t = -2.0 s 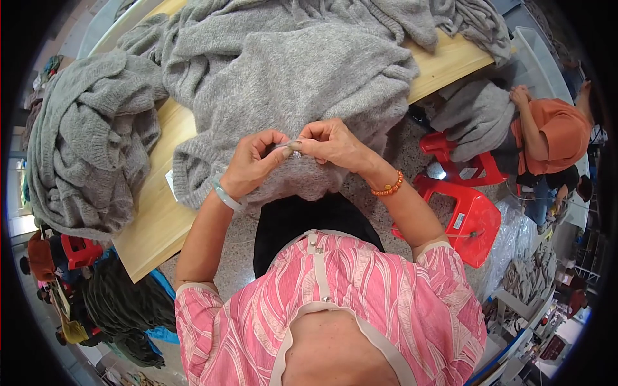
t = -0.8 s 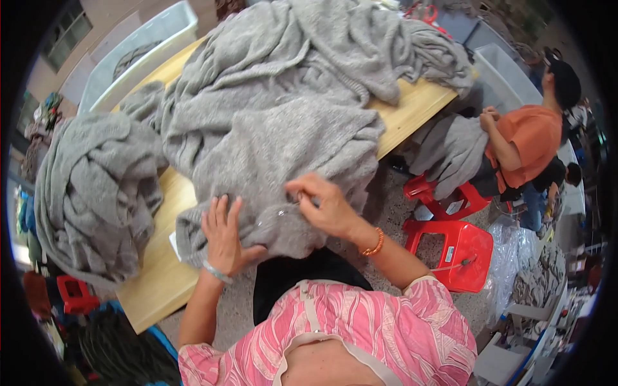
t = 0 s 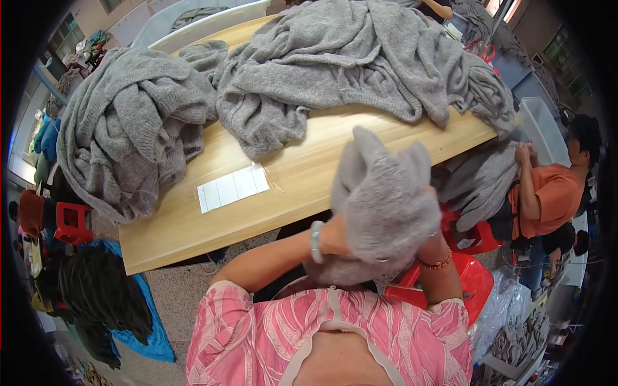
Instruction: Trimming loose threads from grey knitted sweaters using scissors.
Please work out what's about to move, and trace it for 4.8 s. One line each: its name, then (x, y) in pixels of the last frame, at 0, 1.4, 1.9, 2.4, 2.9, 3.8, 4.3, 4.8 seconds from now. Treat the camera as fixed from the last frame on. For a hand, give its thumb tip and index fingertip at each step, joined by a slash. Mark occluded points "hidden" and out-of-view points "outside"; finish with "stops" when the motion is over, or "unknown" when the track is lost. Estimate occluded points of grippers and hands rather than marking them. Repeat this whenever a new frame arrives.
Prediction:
grey knitted cardigan: (383, 207) outside hidden hidden hidden hidden hidden hidden
grey knitted cardigan: (295, 89) (295, 89) (294, 135) (307, 140) (309, 153) (301, 174) (299, 185) (297, 193)
left hand: (384, 250)/(389, 187) (272, 162)/(260, 142) (291, 220)/(304, 214) (237, 199)/(245, 194) (244, 195)/(250, 189) (217, 215)/(218, 216) (227, 128)/(215, 119) (216, 113)/(212, 107)

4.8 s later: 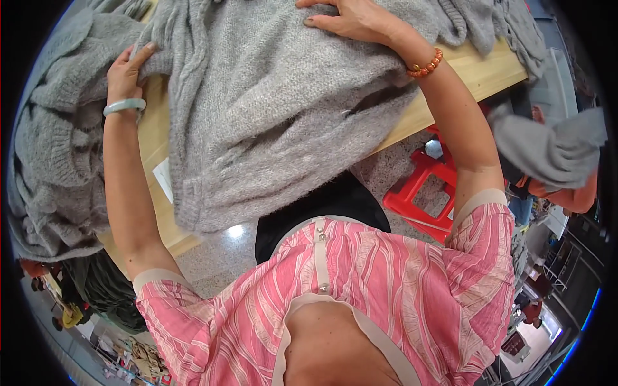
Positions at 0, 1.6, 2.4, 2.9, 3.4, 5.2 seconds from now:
grey knitted cardigan: (285, 106) (285, 94) (293, 91) (292, 89) (301, 87) (294, 90)
left hand: (153, 45)/(146, 37) (173, 168)/(165, 161) (231, 213)/(221, 196) (239, 209)/(236, 198) (267, 219)/(263, 217) (266, 222)/(263, 214)

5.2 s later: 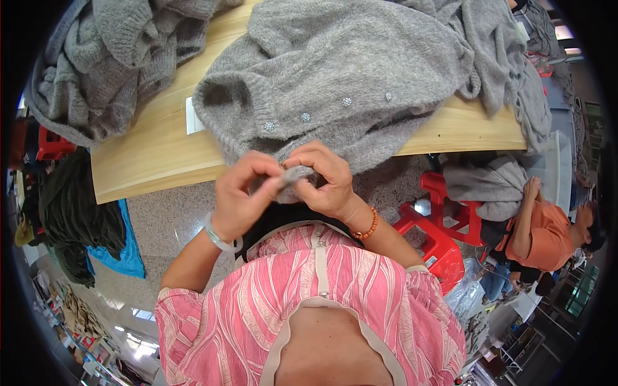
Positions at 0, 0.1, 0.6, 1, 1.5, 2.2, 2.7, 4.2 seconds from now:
grey knitted cardigan: (333, 87) (336, 85) (343, 79) (345, 81) (344, 79) (348, 72) (353, 76) (326, 91)
left hand: (275, 176)/(275, 167) (255, 138)/(255, 130) (278, 128)/(265, 132) (273, 136)/(264, 139) (271, 137)/(262, 140) (274, 155)/(270, 131) (262, 143)/(270, 134) (270, 134)/(273, 133)
right hand: (300, 175)/(293, 162) (297, 175)/(288, 162) (290, 171)/(284, 156) (282, 163)/(282, 145) (286, 155)/(285, 133) (285, 146)/(286, 128) (280, 149)/(281, 136) (289, 148)/(287, 134)

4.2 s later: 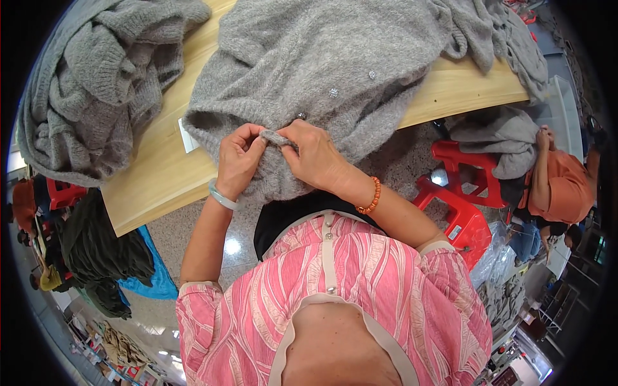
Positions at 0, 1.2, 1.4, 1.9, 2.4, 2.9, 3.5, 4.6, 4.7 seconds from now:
grey knitted cardigan: (309, 82) (308, 86) (306, 85) (307, 85) (312, 81) (310, 84) (311, 63) stops
left hand: (265, 137)/(268, 135) (267, 137)/(268, 135) (265, 143)/(266, 140) (229, 146)/(224, 135) (272, 158)/(267, 145) (270, 155)/(278, 147) (296, 130)/(298, 124) (296, 128)/(297, 131) (298, 126)/(296, 130)
right hand: (286, 146)/(281, 133) (285, 148)/(282, 142) (279, 145)/(277, 145) (300, 147)/(297, 148) (302, 152)/(300, 135) (290, 159)/(288, 153) (304, 159)/(302, 150) (304, 143)/(301, 131) (305, 139)/(303, 124)

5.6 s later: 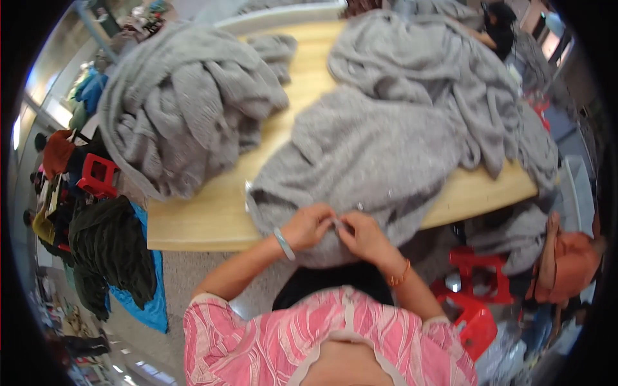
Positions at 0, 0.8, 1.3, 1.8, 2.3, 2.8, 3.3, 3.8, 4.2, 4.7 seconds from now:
grey knitted cardigan: (357, 169) (353, 181) (358, 179) (358, 175) (367, 170) (372, 165) (367, 170) (359, 179) stops
left hand: (330, 222)/(331, 217) (323, 228)/(323, 227) (321, 233)/(331, 210) (336, 232)/(342, 222) (344, 212)/(343, 207) (342, 211)/(339, 212) (341, 220)/(342, 214) (342, 217)/(343, 216) (343, 219)/(343, 216) (342, 224)/(342, 220)
right hand: (340, 227)/(340, 220) (339, 235)/(336, 232) (350, 236)/(349, 230) (354, 235)/(352, 228) (345, 235)/(350, 228) (345, 225)/(352, 215) (351, 225)/(353, 216) (356, 227)/(354, 217) (357, 225)/(354, 218) (357, 229)/(355, 225)

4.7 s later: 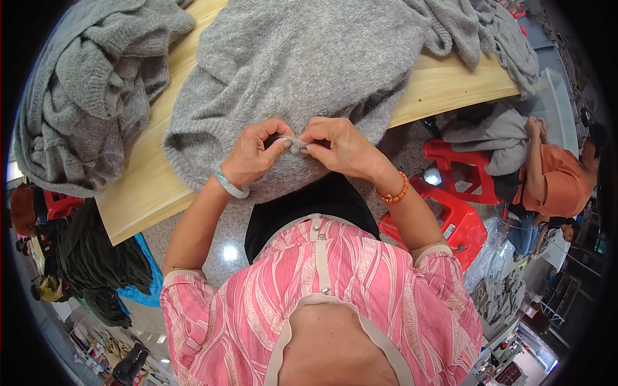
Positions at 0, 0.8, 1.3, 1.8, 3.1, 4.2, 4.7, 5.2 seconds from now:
grey knitted cardigan: (295, 87) (304, 84) (307, 73) (311, 60) (293, 73) (304, 65) (302, 86) (333, 158)
left hand: (288, 143)/(288, 138) (311, 157)/(315, 144) (292, 143)/(297, 135) (296, 123)/(303, 120) (305, 130)/(309, 123) (284, 147)/(281, 139) (271, 159)/(276, 137) (306, 228)/(315, 153)
right hand: (308, 146)/(304, 140) (322, 154)/(322, 146) (317, 143)/(321, 139) (304, 146)/(306, 135) (327, 137)/(321, 125) (303, 142)/(302, 141) (337, 137)/(339, 81) (334, 218)/(322, 159)

